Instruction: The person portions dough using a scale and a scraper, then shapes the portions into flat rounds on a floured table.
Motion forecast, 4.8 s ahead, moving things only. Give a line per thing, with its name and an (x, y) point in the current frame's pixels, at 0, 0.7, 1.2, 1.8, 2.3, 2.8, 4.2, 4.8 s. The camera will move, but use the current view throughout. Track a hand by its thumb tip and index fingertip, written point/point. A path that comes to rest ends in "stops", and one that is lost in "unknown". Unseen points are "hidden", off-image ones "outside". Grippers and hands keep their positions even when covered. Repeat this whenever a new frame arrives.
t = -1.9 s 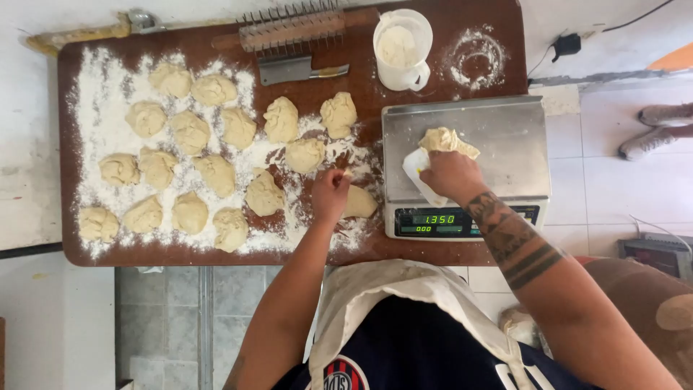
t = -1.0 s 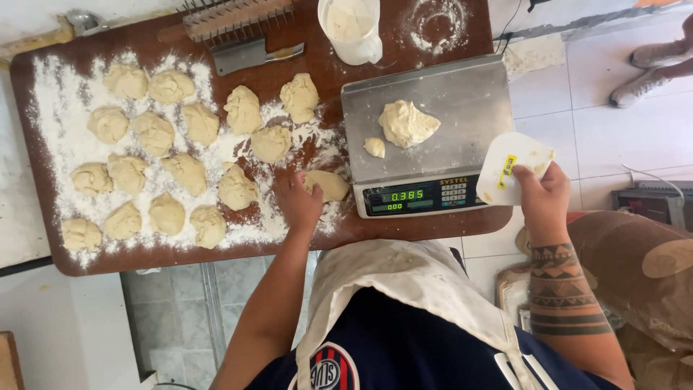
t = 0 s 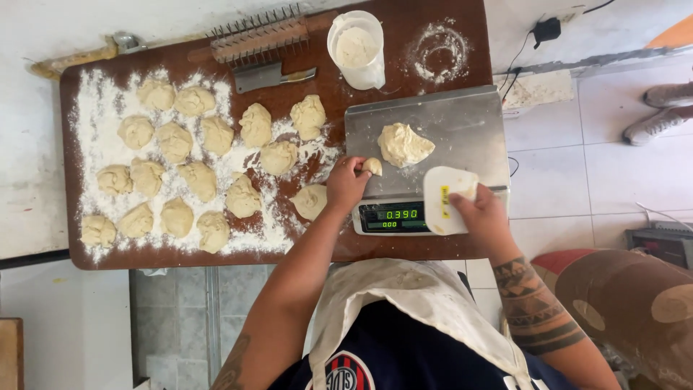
white plastic dough scraper: (448, 199) (362, 160) (448, 173) (520, 183) (516, 187) (518, 203) (354, 189) (360, 223)
lumpy dough portion: (404, 144) (404, 144) (404, 144) (404, 144) (404, 144) (405, 147) (284, 270) (263, 234)
left hand: (371, 176)/(365, 163) (359, 176)/(359, 172) (313, 202)/(313, 203) (320, 184)/(325, 181) (359, 166)/(355, 153) (389, 147)/(388, 130) (264, 253)/(274, 252) (296, 223)/(286, 198)
right hand: (446, 195)/(457, 190) (370, 168)/(377, 165) (444, 166)/(455, 164) (529, 183)/(529, 175) (525, 186)/(524, 179) (528, 201)/(526, 195) (355, 187)/(364, 181) (365, 223)/(376, 226)

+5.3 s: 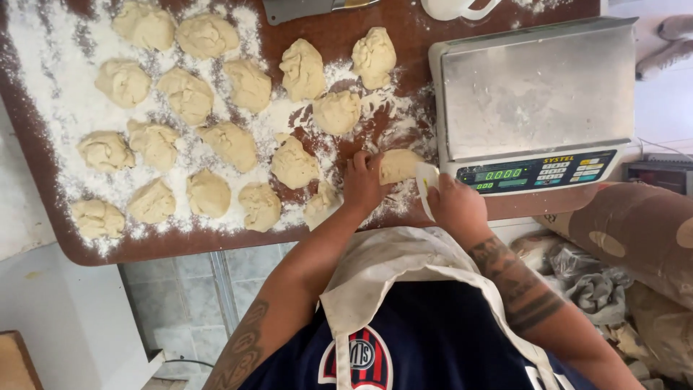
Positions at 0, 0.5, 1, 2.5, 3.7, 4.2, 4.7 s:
white plastic dough scraper: (428, 188) (401, 136) (553, 188) (399, 157) (625, 180) (600, 169) (522, 161)
oblong dough piece: (398, 166) (372, 190) (496, 132) (502, 105) stops
leftover dough chunk: hidden hidden (439, 153) (391, 173) (401, 156) stops
left hand: (390, 183)/(380, 155) (371, 202)/(367, 185) (536, 159)/(495, 110) (392, 183)/(390, 170) (409, 158)/(395, 134) (392, 172)/(392, 159) (388, 171)/(382, 162)
right hand: (430, 191)/(445, 192) (405, 157)/(414, 148) (561, 189)/(571, 194) (411, 167)/(416, 160) (634, 183)/(647, 176) (609, 169)/(617, 175) (527, 165)/(538, 159)

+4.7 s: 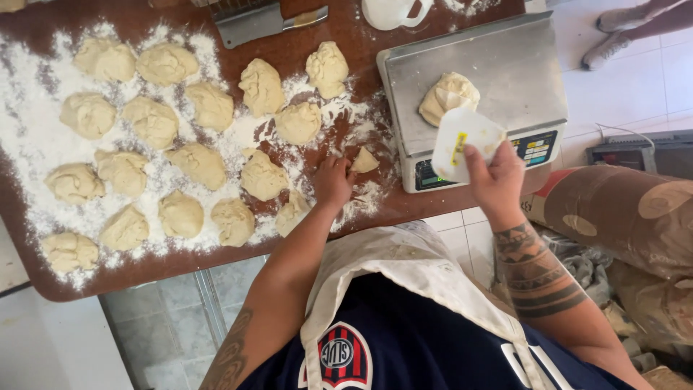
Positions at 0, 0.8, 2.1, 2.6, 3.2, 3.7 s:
white plastic dough scraper: (465, 145) (367, 159) (587, 179) (545, 169) (510, 174) (472, 205)
oblong dough piece: (448, 97) (448, 97) (421, 62) (364, 208) (323, 164) (321, 155)
leftover dough chunk: (365, 161) (331, 176) hidden (380, 174) stops
left hand: (355, 173)/(349, 165) (339, 183)/(333, 180) (436, 37)/(418, 32) (332, 192)/(360, 182) (316, 158)/(312, 148) (363, 169)/(369, 150)
right hand: (470, 148)/(479, 142) (369, 163)/(381, 153) (562, 178)/(565, 187) (538, 171)/(541, 174) (513, 176)/(522, 176) (470, 204)/(481, 206)

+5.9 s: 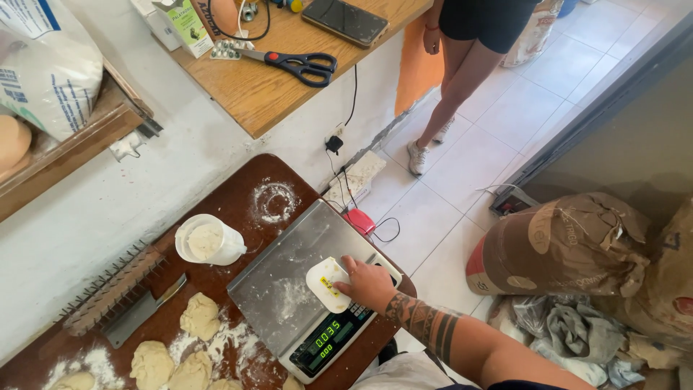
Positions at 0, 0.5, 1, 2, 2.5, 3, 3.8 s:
right hand: (337, 284)/(345, 260) (346, 313)/(348, 299) outside outside outside outside outside

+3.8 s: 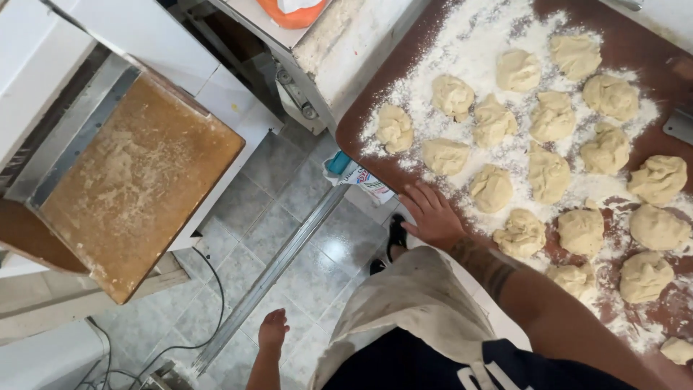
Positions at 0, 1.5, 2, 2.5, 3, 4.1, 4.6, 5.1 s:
round dough portion: (394, 128) (403, 119) (386, 110) (389, 134) (392, 123) (380, 130) (381, 130) (383, 139)
left hand: (284, 309)/(285, 309) (404, 75)/(403, 92) (382, 71)/(387, 85) (378, 102)/(375, 106) (386, 91)/(386, 104) (370, 100)/(391, 107) (365, 92)/(391, 103) (364, 115)/(389, 117)
right hand: (401, 223)/(402, 194) (421, 82)/(413, 87) (408, 65)/(393, 75) (374, 100)/(378, 118) (393, 109)/(400, 111) (368, 120)/(377, 111) (372, 122)/(382, 117) (380, 123)/(390, 119)

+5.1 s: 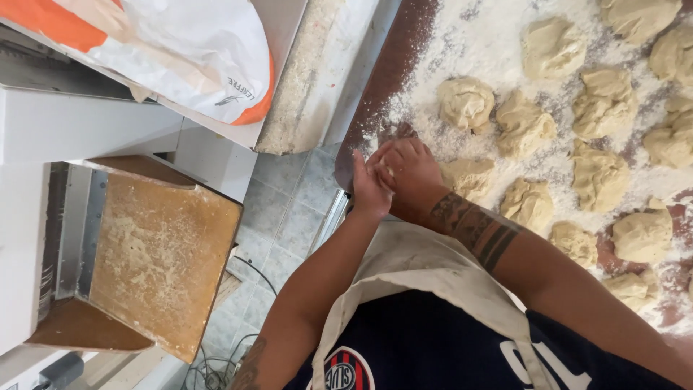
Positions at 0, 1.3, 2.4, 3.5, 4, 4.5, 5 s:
round dough portion: (386, 170) (384, 170) (388, 161) (490, 23) outside stops
round dough portion: (466, 102) (466, 102) (466, 102) (466, 102) (466, 102) (461, 73) (412, 149)
left hand: (357, 153)/(387, 147) (353, 156)/(383, 147) (395, 143)/(377, 120) (353, 158)/(349, 151) (352, 188)/(348, 181) (385, 174)/(380, 167) (382, 128)/(393, 144)
right hand: (377, 167)/(388, 159) (369, 171)/(387, 162) (431, 186)/(432, 178) (505, 15)/(518, 10) (480, 55)/(490, 36) (452, 66)/(471, 57) (434, 123)/(425, 122)

